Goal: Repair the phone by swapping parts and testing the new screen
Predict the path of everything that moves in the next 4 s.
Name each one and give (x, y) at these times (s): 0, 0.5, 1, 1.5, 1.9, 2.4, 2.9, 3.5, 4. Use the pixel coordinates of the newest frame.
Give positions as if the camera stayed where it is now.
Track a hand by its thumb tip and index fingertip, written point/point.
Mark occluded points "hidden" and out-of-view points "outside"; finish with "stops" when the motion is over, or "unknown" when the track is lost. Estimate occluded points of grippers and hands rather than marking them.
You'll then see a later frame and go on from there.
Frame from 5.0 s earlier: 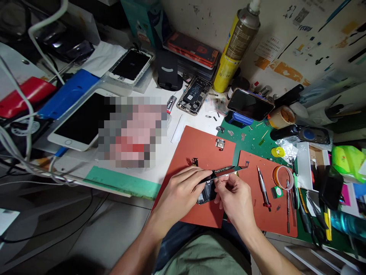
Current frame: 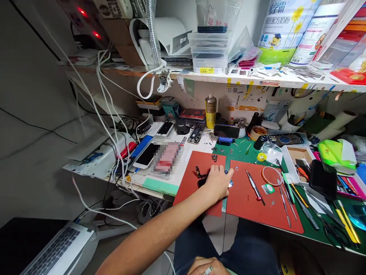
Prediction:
charging port flex cable: (198, 173) hidden hidden hidden (190, 194) (192, 193) stops
white charging cable: hidden (143, 242) (146, 237) (155, 231) (146, 219) (148, 216) (150, 213) stops
left hand: (224, 189)/(229, 172) (217, 177)/(209, 161) (212, 169)/(202, 161) (213, 170)/(200, 162) (183, 198)/(182, 199) (191, 193)/(188, 204) (193, 192)/(189, 204) (193, 193)/(189, 200) (195, 194)/(190, 200)

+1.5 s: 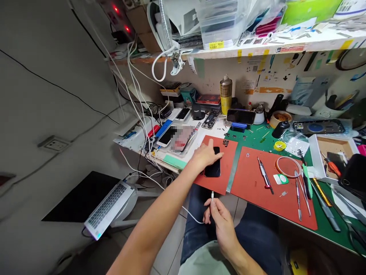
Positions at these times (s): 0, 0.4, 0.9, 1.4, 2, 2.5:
white charging cable: (166, 191) (161, 182) (162, 180) stops
left hand: (220, 153)/(210, 144) (190, 172)/(191, 174) (199, 170)/(195, 179) (200, 170)/(196, 178) (200, 170)/(197, 175) (201, 171)/(197, 176)
right hand: (213, 200)/(205, 206) (200, 188)/(195, 197) (196, 179)/(192, 188) (196, 177)/(192, 186) stops

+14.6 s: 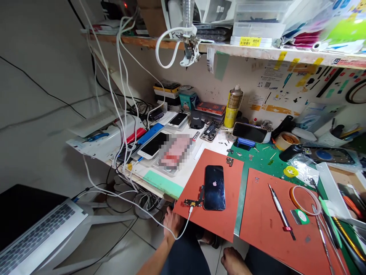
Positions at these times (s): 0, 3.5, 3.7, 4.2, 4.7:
green phone back housing: hidden (285, 261) (267, 258) outside outside
left hand: (181, 213)/(179, 202) outside/(245, 239) (255, 259)/(254, 231) (240, 235)/outside (247, 243)/outside
right hand: (220, 258)/(223, 258) (277, 271)/(303, 254) outside/(286, 272) outside/(283, 257) outside/(270, 258)

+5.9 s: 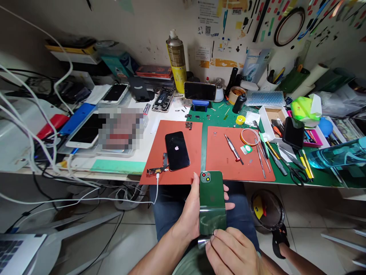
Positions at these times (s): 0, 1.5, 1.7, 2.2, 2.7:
green phone back housing: (212, 203) (216, 212) (217, 215) (198, 224) (151, 250)
clear protective film: (210, 228) (220, 226) (222, 228) (193, 242) (163, 257)
left hand: (197, 173)/(225, 185) (222, 228)/(228, 215) (224, 233)/(229, 220) (202, 253)/(212, 232) (160, 256)/(168, 237)
right hand: (216, 252)/(206, 248) (219, 188)/(217, 181) (215, 188)/(218, 189) (216, 194)/(210, 191) (209, 178)/(209, 175)

